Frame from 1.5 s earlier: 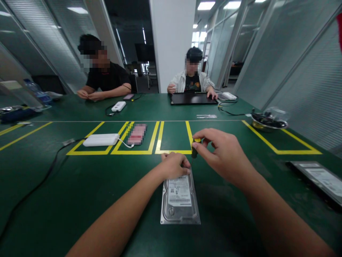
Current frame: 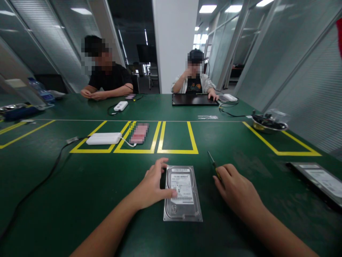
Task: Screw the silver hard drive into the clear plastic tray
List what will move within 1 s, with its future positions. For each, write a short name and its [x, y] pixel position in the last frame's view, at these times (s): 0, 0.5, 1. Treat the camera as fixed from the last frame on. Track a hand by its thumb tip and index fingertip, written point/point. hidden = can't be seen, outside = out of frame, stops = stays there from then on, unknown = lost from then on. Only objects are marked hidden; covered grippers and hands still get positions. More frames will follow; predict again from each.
left hand: [176, 194]/[169, 160] [167, 228]/[177, 173] [171, 224]/[177, 173]
right hand: [218, 175]/[218, 176] [215, 178]/[213, 172] [216, 179]/[214, 171]

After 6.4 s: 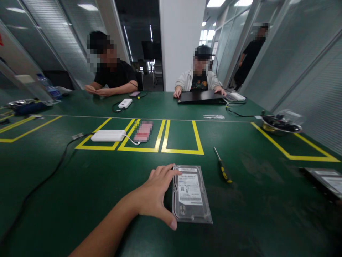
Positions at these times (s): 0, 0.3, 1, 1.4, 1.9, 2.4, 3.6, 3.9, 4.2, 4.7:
left hand: [174, 231]/[183, 173] [174, 230]/[182, 171] [183, 230]/[185, 168] [190, 200]/[196, 198] [188, 198]/[194, 197] [177, 176]/[179, 178] [174, 182]/[175, 183] [173, 187]/[176, 188] [172, 187]/[176, 189] [175, 187]/[179, 190]

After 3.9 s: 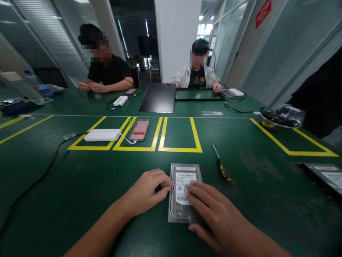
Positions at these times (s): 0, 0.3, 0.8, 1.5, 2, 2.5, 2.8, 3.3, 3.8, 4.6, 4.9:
right hand: [193, 224]/[184, 196] [194, 224]/[185, 197] [195, 224]/[185, 197] [195, 223]/[184, 196] [195, 224]/[185, 197] [195, 224]/[185, 197] [195, 224]/[185, 198] [195, 224]/[185, 199] [195, 226]/[186, 198] [195, 227]/[185, 199] [214, 183]/[212, 174]

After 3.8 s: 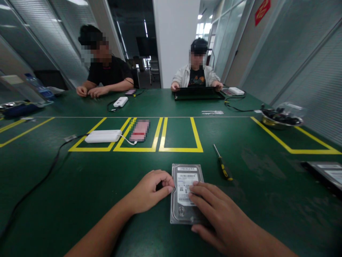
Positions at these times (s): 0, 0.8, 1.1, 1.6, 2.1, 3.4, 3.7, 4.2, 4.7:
black and yellow screwdriver: [222, 166] [222, 166] [222, 166] [222, 164] [228, 163] [190, 170] [184, 172] [180, 173] [175, 174]
right hand: [197, 226]/[187, 199] [197, 228]/[187, 200] [215, 183]/[214, 174] [224, 174]/[223, 166] [223, 162]/[221, 156] [198, 177]/[203, 156] [186, 177]/[187, 160] [184, 178]/[184, 164] [177, 181]/[174, 167]

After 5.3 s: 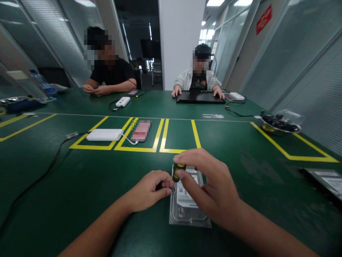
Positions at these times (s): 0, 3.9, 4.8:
black and yellow screwdriver: [178, 172] [177, 179] [175, 173]
right hand: [183, 173]/[176, 164] [174, 185]/[173, 172] [182, 173]/[169, 161]

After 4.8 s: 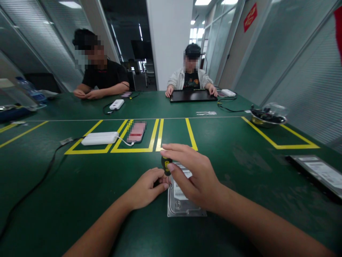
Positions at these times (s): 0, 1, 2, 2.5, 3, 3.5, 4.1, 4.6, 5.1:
right hand: [173, 166]/[161, 156] [168, 172]/[164, 163] [164, 178]/[162, 163] [169, 172]/[167, 163] [172, 169]/[166, 160] [169, 171]/[167, 164] [168, 174]/[168, 166] [172, 173]/[160, 161] [176, 168]/[160, 159]

